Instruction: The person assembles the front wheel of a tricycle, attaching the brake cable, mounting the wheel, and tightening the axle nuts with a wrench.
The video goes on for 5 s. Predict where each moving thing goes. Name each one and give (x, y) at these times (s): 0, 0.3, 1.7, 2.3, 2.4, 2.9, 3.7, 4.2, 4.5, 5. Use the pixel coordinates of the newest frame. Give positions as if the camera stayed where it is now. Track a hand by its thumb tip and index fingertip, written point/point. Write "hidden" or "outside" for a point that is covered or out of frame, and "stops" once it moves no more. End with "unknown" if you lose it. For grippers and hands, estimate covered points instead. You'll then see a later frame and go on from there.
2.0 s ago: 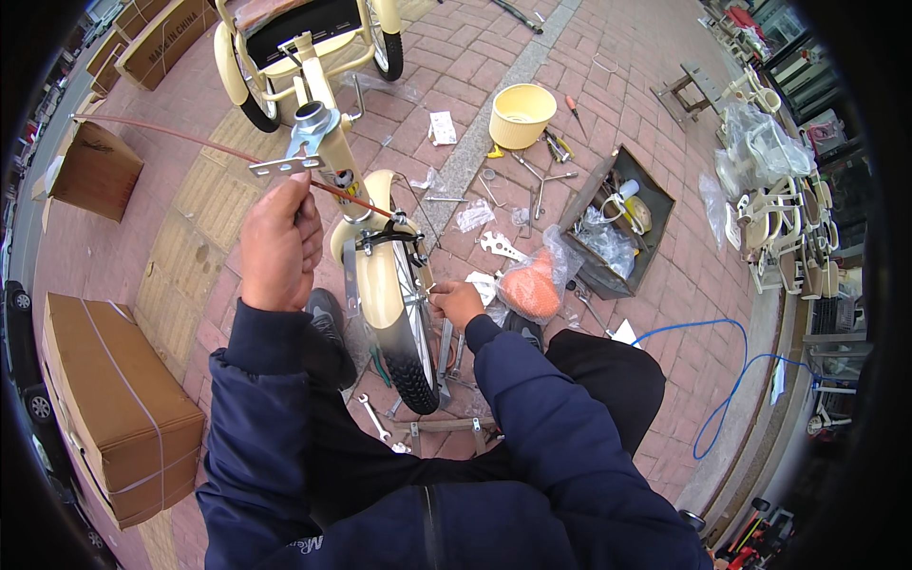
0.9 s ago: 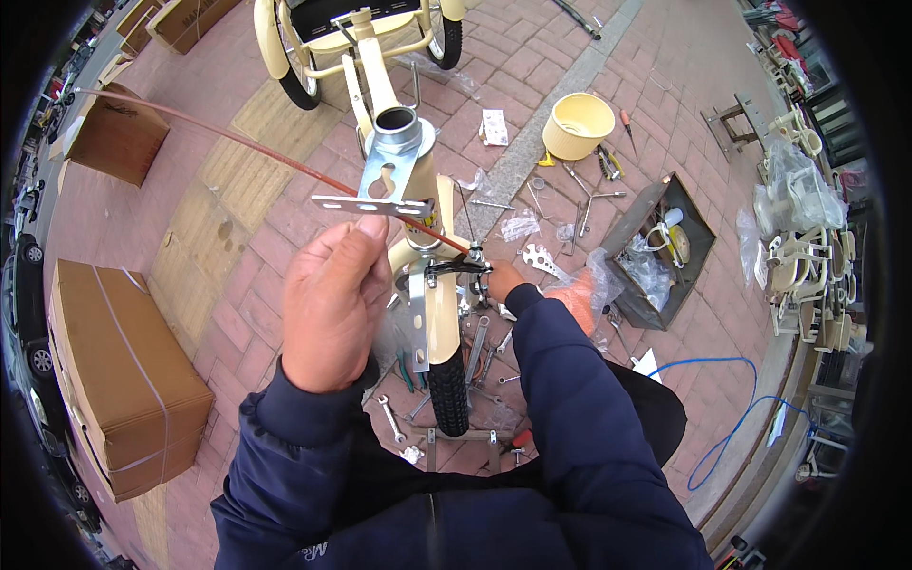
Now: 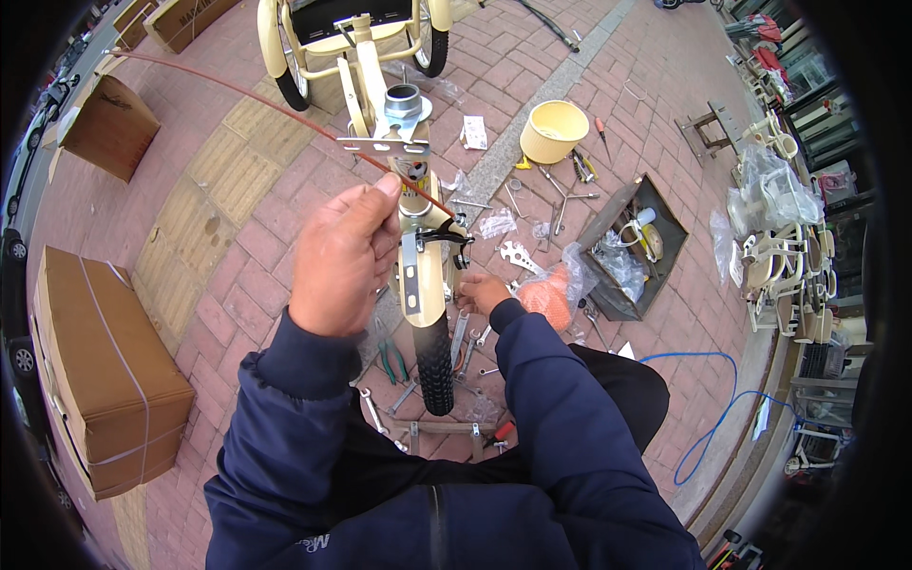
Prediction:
flat silver washer: hidden (432, 264) (464, 247) (471, 254) (474, 257) hidden hidden hidden hidden hidden
silver axle nut: hidden (419, 244) (484, 273) (490, 263) (493, 259) (528, 266) (518, 278) (462, 295) (454, 297) (456, 298)
silver axle nut: hidden (411, 257) (471, 283) (475, 285) (478, 289) hidden hidden hidden hidden hidden
left hand: (387, 180)/(386, 224) (389, 184)/(461, 212) (407, 182)/(502, 210) (418, 188)/(511, 219) (426, 190)/(518, 220) (508, 255)/(518, 279) (498, 263)/(511, 277) (422, 207)/(431, 237) (395, 203)/(405, 236) (368, 162)/(366, 163)
right hand: (460, 285)/(457, 284) (512, 226)/(507, 228) (493, 283)/(483, 245) (494, 276)/(492, 244) (501, 271)/(500, 250) (527, 277)/(525, 255) (516, 287)/(525, 259) (469, 292)/(468, 295) (456, 299)/(453, 299) (458, 297)/(454, 305)

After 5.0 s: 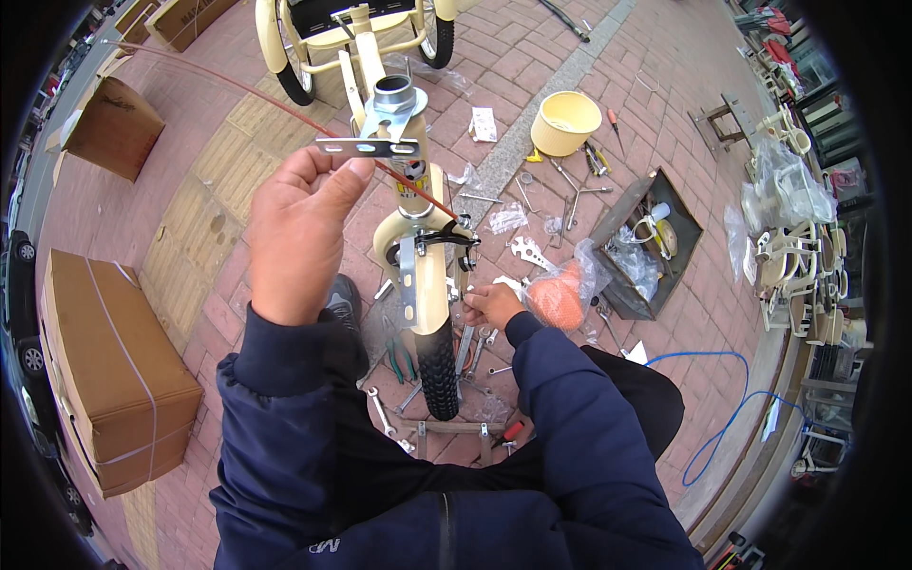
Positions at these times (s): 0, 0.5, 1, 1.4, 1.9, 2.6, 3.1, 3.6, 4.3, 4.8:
cream tricycle with front fork and wheel: (410, 178) (412, 181) (414, 183) (414, 183) (416, 182) (423, 157) (427, 159) (428, 173) stops
silver axle nut: hidden hidden hidden hidden hidden (399, 338) hidden hidden (422, 295) (421, 295)
left hand: (362, 161)/(361, 162) (380, 155)/(375, 151) (392, 163)/(388, 159) (398, 163)/(391, 157) (393, 167)/(386, 172) (372, 296)/(410, 297) (393, 294)/(402, 290) (420, 297)/(422, 291) stops
right hand: (467, 296)/(463, 303) (470, 281)/(467, 301) (469, 299)/(467, 298) (463, 294)/(464, 310) (464, 289)/(465, 303) (501, 268)/(516, 272) (458, 361)/(480, 309) (474, 376)/(482, 320) (468, 377)/(481, 315) (466, 377)/(482, 314)

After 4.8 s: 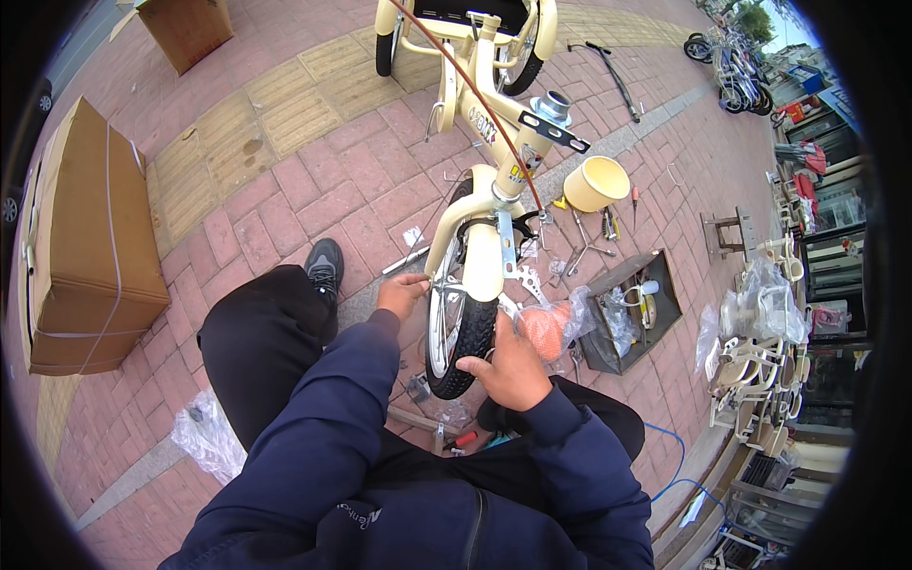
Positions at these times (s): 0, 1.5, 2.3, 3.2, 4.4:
left hand: (426, 281)/(428, 278) (427, 283)/(426, 279) (427, 284)/(427, 279) (422, 278)/(419, 276) (401, 278)/(407, 273)

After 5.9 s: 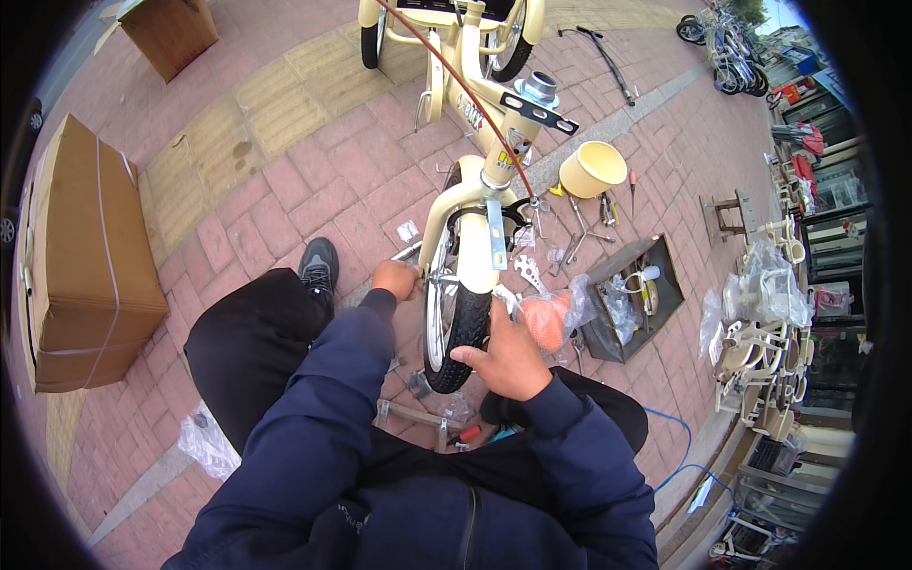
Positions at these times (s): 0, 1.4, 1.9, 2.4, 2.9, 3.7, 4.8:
silver combination wrench: hidden (473, 345) (473, 345) (473, 345) (473, 345) (473, 345) (522, 285)
left hand: (421, 268)/(419, 278) (399, 274)/(401, 274) (405, 269)/(405, 274) (405, 269)/(407, 271) (408, 271)/(409, 271) (472, 196)/(455, 151) (491, 195)/(476, 183)
right hand: (460, 351)/(485, 301) (525, 311)/(545, 288) (533, 310)/(553, 283) (538, 308)/(557, 284) (532, 310)/(552, 286) (455, 360)/(459, 363) (505, 283)/(501, 292)

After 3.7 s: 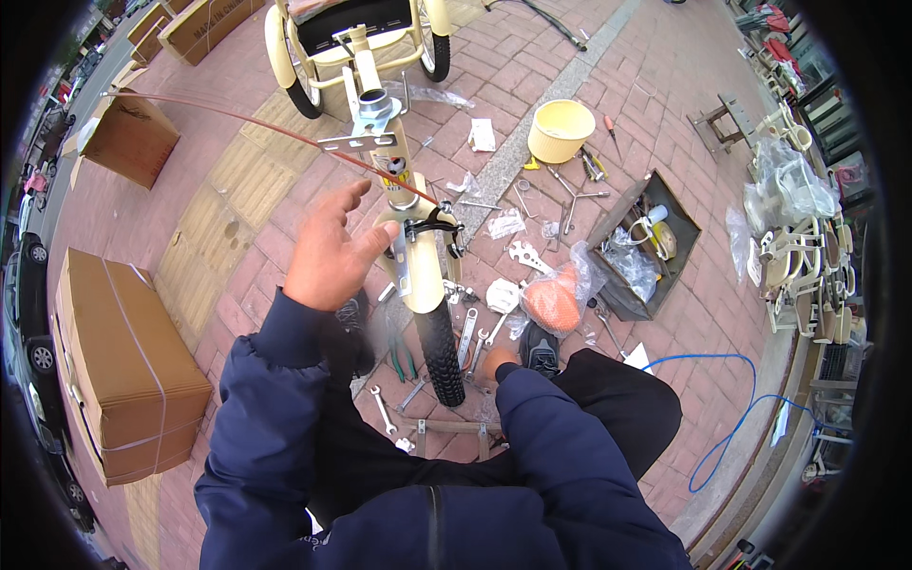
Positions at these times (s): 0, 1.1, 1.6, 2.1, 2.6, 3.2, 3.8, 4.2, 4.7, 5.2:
silver combination wrench: (477, 351) (507, 277) (486, 283) (472, 262) (476, 320) (475, 300) (474, 273) (469, 291) (473, 277) (472, 287)
left hand: (390, 222)/(368, 184) (421, 209)/(410, 201) (423, 205)/(413, 197) (419, 217)/(413, 214) (421, 212)/(410, 209) (417, 221)/(407, 221) (417, 217)/(406, 208) (416, 222)/(405, 224) (415, 220)/(404, 212) (415, 223)/(403, 230)
right hand: (485, 362)/(491, 363) (499, 277)/(500, 287) (479, 282)/(482, 281) (463, 257)/(468, 242) (477, 337)/(484, 338) (463, 244)/(468, 243) (484, 273)/(485, 266) (468, 279)/(472, 296) (487, 274)/(486, 267) (463, 255)/(469, 259)

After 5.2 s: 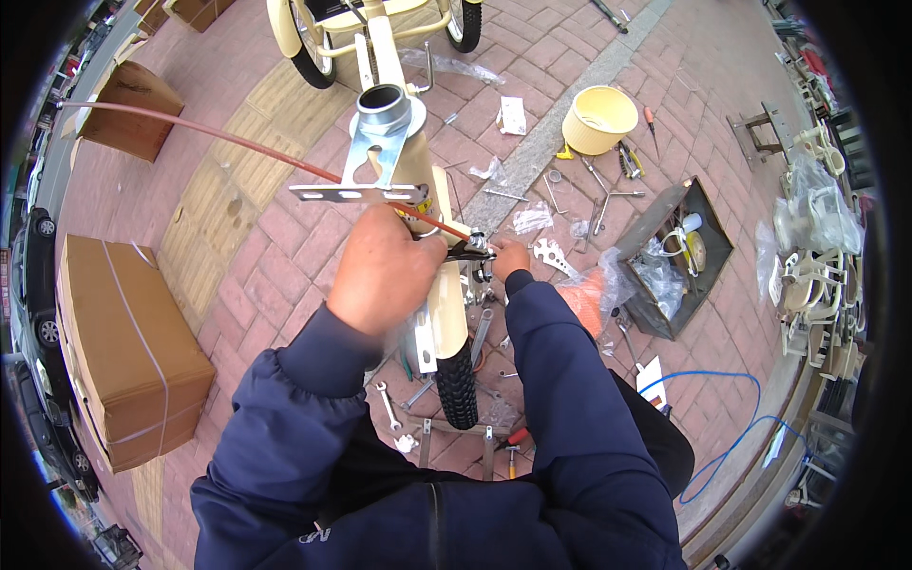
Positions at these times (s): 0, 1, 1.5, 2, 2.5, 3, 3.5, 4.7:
cream tricycle with front fork and wheel: (413, 202) (416, 189) (459, 162) (463, 160) (454, 141) (457, 157) (469, 165) (460, 159)
silver combination wrench: (495, 294) (489, 301) (554, 334) (490, 405) (495, 349) (481, 304) (465, 309) (440, 325)
left hand: (436, 241)/(421, 246) (431, 235)/(424, 220) (474, 212)/(451, 209) (490, 208)/(478, 189) (483, 192)/(467, 181) (486, 195)/(464, 187) (495, 206)/(474, 186) (489, 208)/(463, 189)
right hand: (483, 248)/(489, 251) (493, 298)/(490, 321) (515, 350)/(539, 349) (491, 419)/(507, 400) (506, 366)/(522, 365) (482, 331)/(494, 327) (451, 314)/(458, 317) (435, 311)/(433, 319)

